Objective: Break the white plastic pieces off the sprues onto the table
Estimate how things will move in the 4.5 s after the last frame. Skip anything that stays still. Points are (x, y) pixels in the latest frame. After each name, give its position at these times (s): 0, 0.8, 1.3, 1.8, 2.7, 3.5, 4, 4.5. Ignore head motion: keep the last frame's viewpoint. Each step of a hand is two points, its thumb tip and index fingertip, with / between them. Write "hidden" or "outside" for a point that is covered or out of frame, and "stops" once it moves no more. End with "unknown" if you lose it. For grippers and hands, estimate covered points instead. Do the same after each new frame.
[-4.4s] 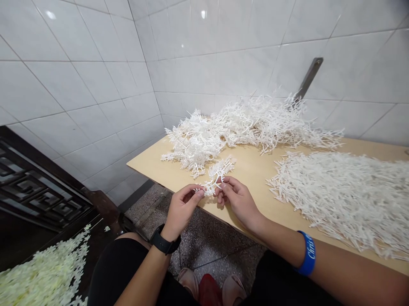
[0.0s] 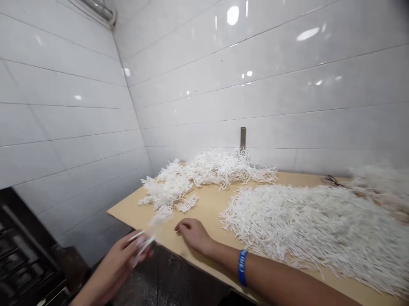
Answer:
white branched plastic sprue: hidden (187, 215) (184, 216) (174, 210) (187, 222) (182, 214) (198, 218) (199, 214)
right hand: (179, 228)/(174, 232) (189, 216)/(191, 224) (191, 224)/(196, 233) (181, 234)/(186, 245) (191, 219)/(191, 226) (207, 221)/(200, 214) (186, 228)/(189, 231) (192, 219)/(193, 224)

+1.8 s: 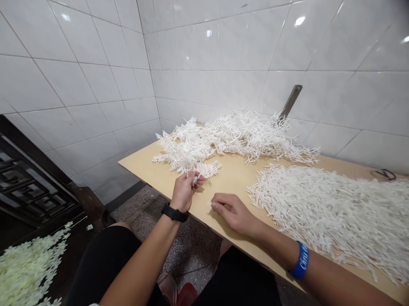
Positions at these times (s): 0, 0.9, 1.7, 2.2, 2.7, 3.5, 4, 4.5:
white branched plastic sprue: (199, 175) (217, 191) (210, 181) (231, 189) (232, 186) (232, 186) (231, 186) (222, 193)
left hand: (200, 171)/(201, 178) (217, 183)/(226, 181) (212, 179)/(219, 176) (219, 190)/(229, 189) (211, 182)/(214, 183) (211, 180)/(209, 188) (220, 191)/(223, 184) (211, 181)/(210, 186)
right hand: (212, 204)/(217, 217) (223, 189)/(220, 196) (236, 192)/(226, 183) (215, 197)/(215, 200) (225, 190)/(223, 195) (226, 191)/(224, 192) (224, 191)/(223, 193) (220, 202)/(225, 214)

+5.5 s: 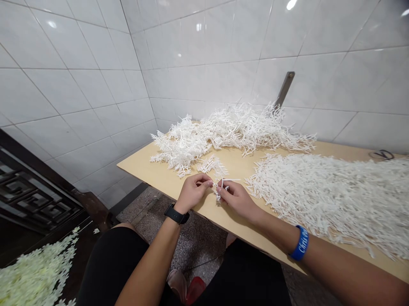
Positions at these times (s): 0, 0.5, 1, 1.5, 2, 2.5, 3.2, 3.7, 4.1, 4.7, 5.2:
white branched plastic sprue: (219, 185) (227, 178) (226, 180) (225, 180) (225, 185) (223, 186) (226, 182) (217, 181) stops
left hand: (212, 182)/(212, 185) (213, 184)/(217, 181) (219, 189)/(219, 189) (222, 192)/(217, 197) (214, 187)/(205, 199) (211, 179)/(202, 191) (218, 187)/(217, 183) (222, 197)/(217, 194) (223, 199)/(217, 202) (223, 197)/(223, 203) (223, 194)/(217, 203)
right hand: (217, 187)/(219, 196) (223, 179)/(221, 183) (222, 180)/(224, 184) (221, 180)/(222, 184) (218, 189)/(225, 201) (217, 191)/(227, 206) (223, 180)/(227, 196) (216, 185)/(220, 197) (219, 184)/(224, 201) (218, 185)/(225, 200) (218, 183)/(222, 190)

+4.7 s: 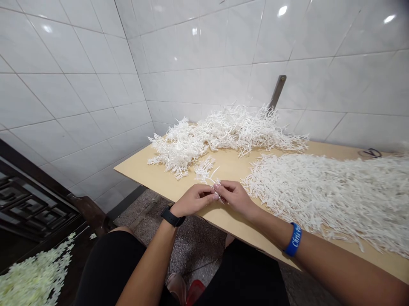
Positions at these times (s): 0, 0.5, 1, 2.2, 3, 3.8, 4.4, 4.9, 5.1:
white branched plastic sprue: (211, 181) (212, 182) (222, 181) (223, 179) (230, 173) (215, 189) (214, 187) (211, 194) (212, 192)
left hand: (220, 197)/(219, 203) (219, 194)/(214, 203) (221, 196)/(208, 204) (219, 190)/(218, 190) (212, 185)/(218, 182) (208, 183)/(207, 186) (210, 190)/(216, 184) (207, 190)/(211, 192) (208, 191)/(208, 193)
right hand: (214, 186)/(221, 200) (215, 184)/(219, 191) (226, 175)/(232, 189) (223, 176)/(221, 183) (231, 168)/(226, 171) (215, 188)/(222, 204) (225, 184)/(219, 188) (216, 195)/(219, 203) (217, 193)/(222, 203)

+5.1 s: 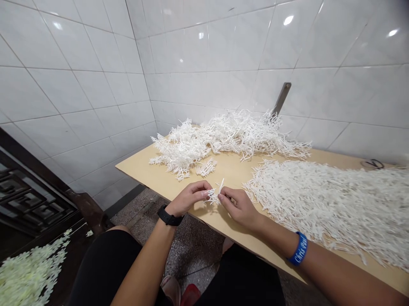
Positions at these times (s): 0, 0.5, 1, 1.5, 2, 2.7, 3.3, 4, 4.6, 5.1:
white branched plastic sprue: (214, 196) (213, 200) (216, 200) (215, 194) (213, 194) (217, 195) (219, 202) (217, 199) (218, 204) (222, 191)
left hand: (210, 194)/(210, 196) (211, 196)/(215, 190) (215, 200)/(216, 201) (215, 196)/(209, 197) (210, 191)/(201, 190) (214, 198)/(206, 198) (220, 207)/(212, 203) (214, 195)/(210, 200) (206, 179)/(205, 189) (213, 185)/(222, 182)
right hand: (219, 196)/(224, 207) (218, 198)/(226, 208) (221, 194)/(224, 204) (220, 191)/(221, 193) (217, 193)/(220, 197) (230, 181)/(228, 192) (215, 193)/(217, 210) (210, 203)/(215, 217) (212, 209)/(215, 223) (220, 188)/(221, 203)

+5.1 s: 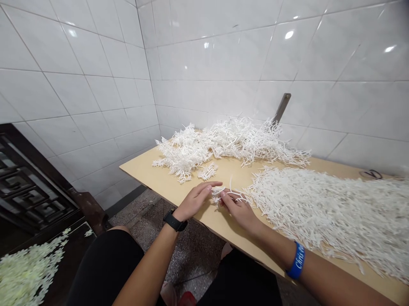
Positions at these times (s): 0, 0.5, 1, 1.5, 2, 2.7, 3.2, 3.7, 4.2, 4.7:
white branched plastic sprue: (223, 195) (220, 200) (223, 196) (221, 200) (218, 198) (220, 204) (220, 204) (225, 196) stops
left hand: (214, 189)/(224, 186) (215, 189)/(210, 202) (211, 187)/(211, 196) (204, 182)/(212, 209) (212, 191)/(201, 203) (214, 188)/(205, 201) (213, 187)/(212, 200) (214, 193)/(217, 192) stops
right hand: (221, 192)/(222, 206) (214, 202)/(221, 216) (224, 190)/(224, 206) (221, 199)/(216, 212) (215, 199)/(220, 211) (217, 207)/(226, 222) (216, 212)/(223, 228) (231, 189)/(230, 205) stops

